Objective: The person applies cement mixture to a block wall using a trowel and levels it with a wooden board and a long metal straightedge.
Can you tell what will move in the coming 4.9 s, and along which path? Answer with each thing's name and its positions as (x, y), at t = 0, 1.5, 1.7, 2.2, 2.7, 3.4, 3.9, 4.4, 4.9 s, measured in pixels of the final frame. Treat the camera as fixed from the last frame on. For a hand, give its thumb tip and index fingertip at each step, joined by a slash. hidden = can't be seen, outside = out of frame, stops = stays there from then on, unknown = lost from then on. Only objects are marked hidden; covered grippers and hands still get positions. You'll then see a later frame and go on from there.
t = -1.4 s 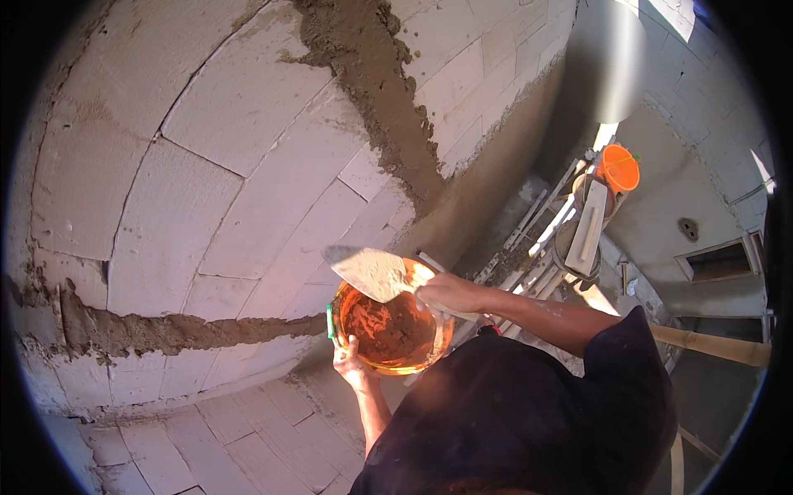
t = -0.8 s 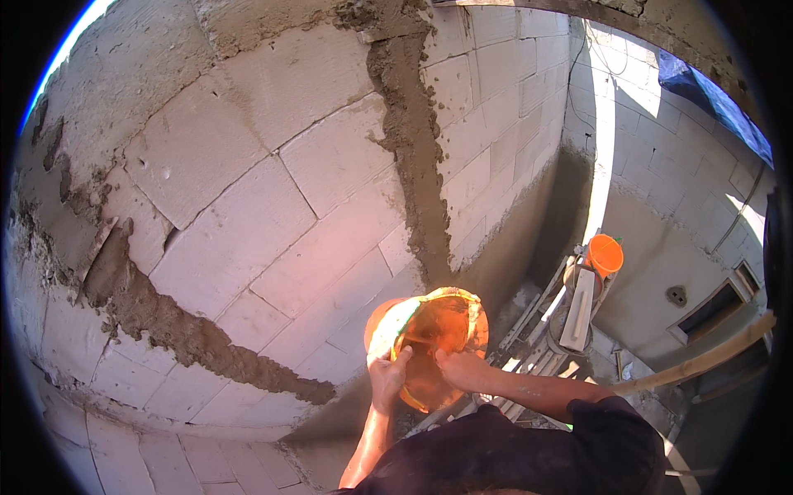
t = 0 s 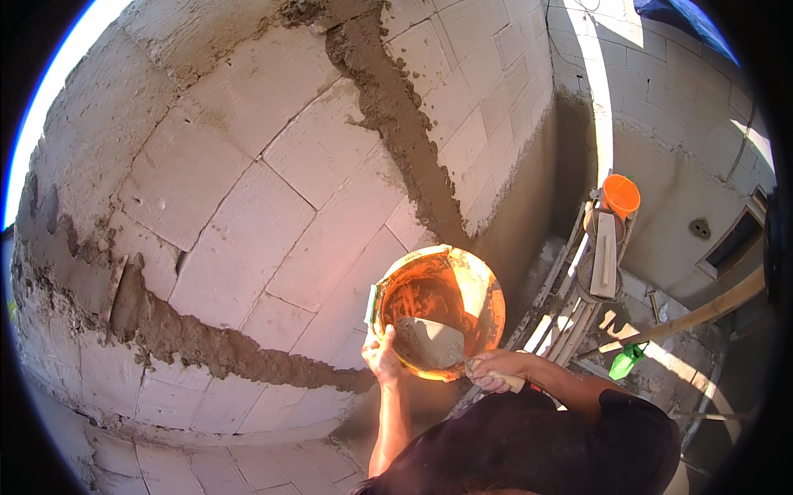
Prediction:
orange bucket with green handle grip: (437, 312) (421, 317) (428, 331) (410, 352) (377, 406) (461, 387) (474, 371) (474, 354) (488, 356)
steel trowel with wooden handle: (436, 344) (421, 338) (423, 323) (528, 192) (442, 177) (435, 191) (413, 124) (400, 111) (452, 193)
left hand: (393, 331)/(387, 319) (377, 336)/(369, 326) (385, 346)/(377, 337) (365, 374)/(359, 361) (345, 436)/(336, 428) (452, 427)/(438, 431) (474, 413)/(465, 413) (469, 394)/(468, 392) (483, 396)/(475, 399)
right hand: (474, 375)/(474, 377) (465, 368)/(465, 373) (461, 352)/(462, 360) (489, 248)/(489, 246) (431, 233)/(437, 233) (467, 172)/(467, 162) (443, 108)/(442, 99) (443, 101)/(450, 102) (472, 175)/(474, 168)

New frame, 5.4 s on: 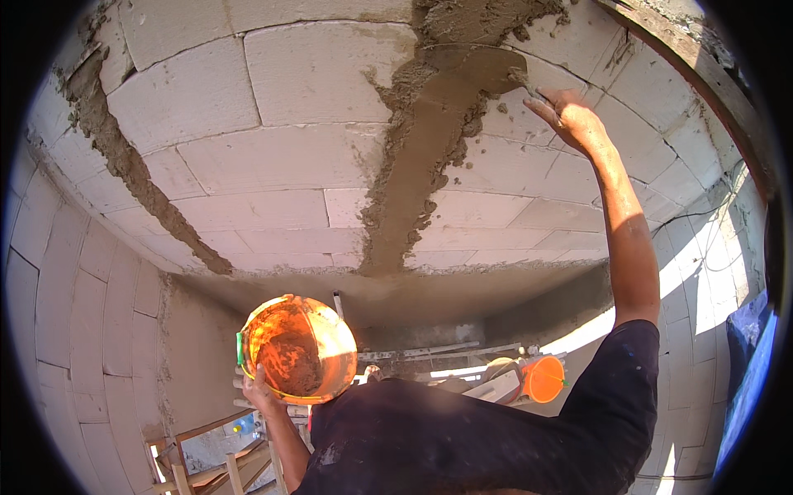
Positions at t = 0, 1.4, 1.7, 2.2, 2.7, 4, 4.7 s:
orange bucket with green handle grip: (299, 349) (283, 287) (272, 308) (225, 324) (255, 341) (292, 339) (299, 350)
steel trowel with wooden handle: (481, 68) (287, 311) (439, 272) (417, 141) (475, 132) (482, 25) (478, 93)
left hand: (260, 365)/(255, 356) (233, 278)/(237, 266) (221, 296)/(226, 284) (181, 328)/(184, 314) (221, 358)/(222, 347) (254, 360)/(247, 351) (261, 372)/(255, 361)
right hand: (528, 102)/(543, 101) (304, 371)/(294, 358) (336, 352)/(360, 322) (399, 217)/(422, 205) (508, 186)/(522, 181) (541, 74)/(562, 78) (501, 143)/(512, 141)

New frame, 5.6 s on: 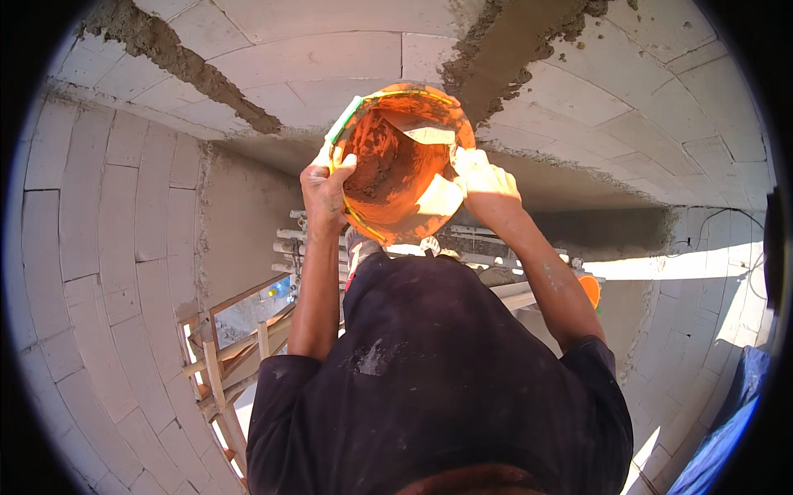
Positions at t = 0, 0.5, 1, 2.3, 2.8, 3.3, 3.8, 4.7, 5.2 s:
orange bucket with green handle grip: (399, 163) (377, 159) (352, 153) (323, 198) (369, 205) (354, 203) (343, 201) (264, 182) (265, 168)
steel trowel with wooden handle: (424, 132) (343, 191) (421, 143) outside (587, 0) hidden (390, 192) (309, 171) (318, 201)
left hand: (351, 161)/(350, 144) (337, 133)/(342, 110) (301, 128)/(305, 113) (276, 220)/(274, 208) (320, 235)/(317, 225) (309, 235)/(298, 225) (306, 207)/(297, 192) (255, 184)/(250, 164) (301, 162)/(296, 128)
right hand: (461, 185)/(465, 168) (357, 242)/(366, 240) (384, 232)/(384, 206) (639, 34)/(656, 44) (634, 36)/(647, 32) unknown

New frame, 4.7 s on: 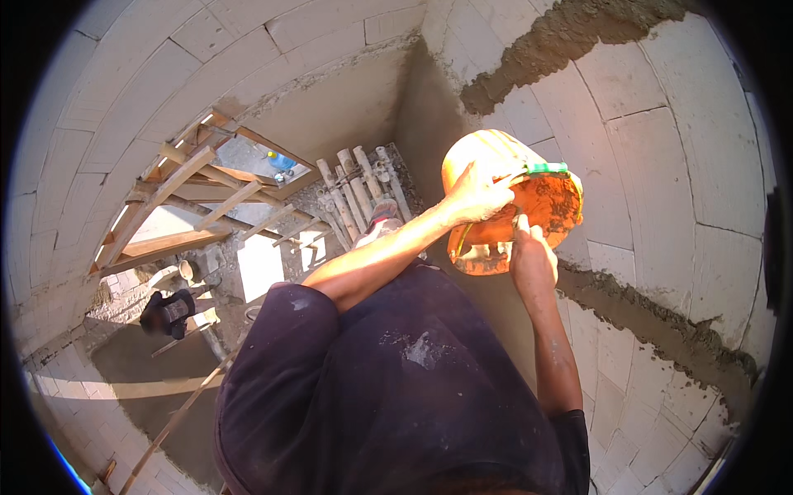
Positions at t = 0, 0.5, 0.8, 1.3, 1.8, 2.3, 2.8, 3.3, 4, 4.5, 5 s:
orange bucket with green handle grip: (511, 202) (543, 218) (508, 187) (453, 122) (430, 66) (458, 71) (425, 78) (378, 81) (415, 80) (387, 86) (386, 93)
steel trowel with wooden handle: (515, 223) (500, 250) (489, 268) (452, 139) (449, 124) (427, 97) (464, 27) hidden hidden hidden hidden
left hand: (506, 193)/(519, 175) (567, 266)/(591, 253) (530, 221)/(557, 197) (419, 96)/(416, 79) (452, 71)/(454, 52) (429, 42)/(434, 29) (363, 51)/(372, 45) (326, 61)/(335, 54) (358, 55)/(364, 51) (345, 65)/(350, 59) (344, 70)/(348, 65)
right hand: (514, 248)/(513, 234) (505, 283)/(513, 269) (477, 282)/(477, 267) (482, 189)/(489, 182) (469, 136)/(472, 136) (457, 141)/(468, 141) (548, 105)/(562, 92) unknown

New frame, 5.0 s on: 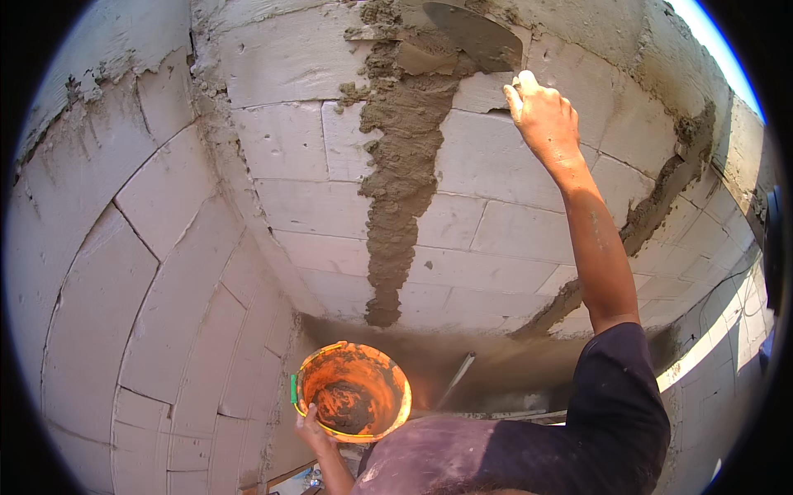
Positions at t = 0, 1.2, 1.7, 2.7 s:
orange bucket with green handle grip: (352, 391) (367, 383) (412, 350) (374, 341)
steel trowel with wooden handle: (481, 40) (473, 131) (429, 358) (396, 351)
left hand: (313, 406)/(308, 397) (329, 390)/(324, 380) (400, 357)/(396, 331) (332, 348)/(326, 334)
right hand: (507, 90)/(524, 94) (506, 170)/(520, 169) (445, 363)/(450, 355) (451, 369)/(451, 362)

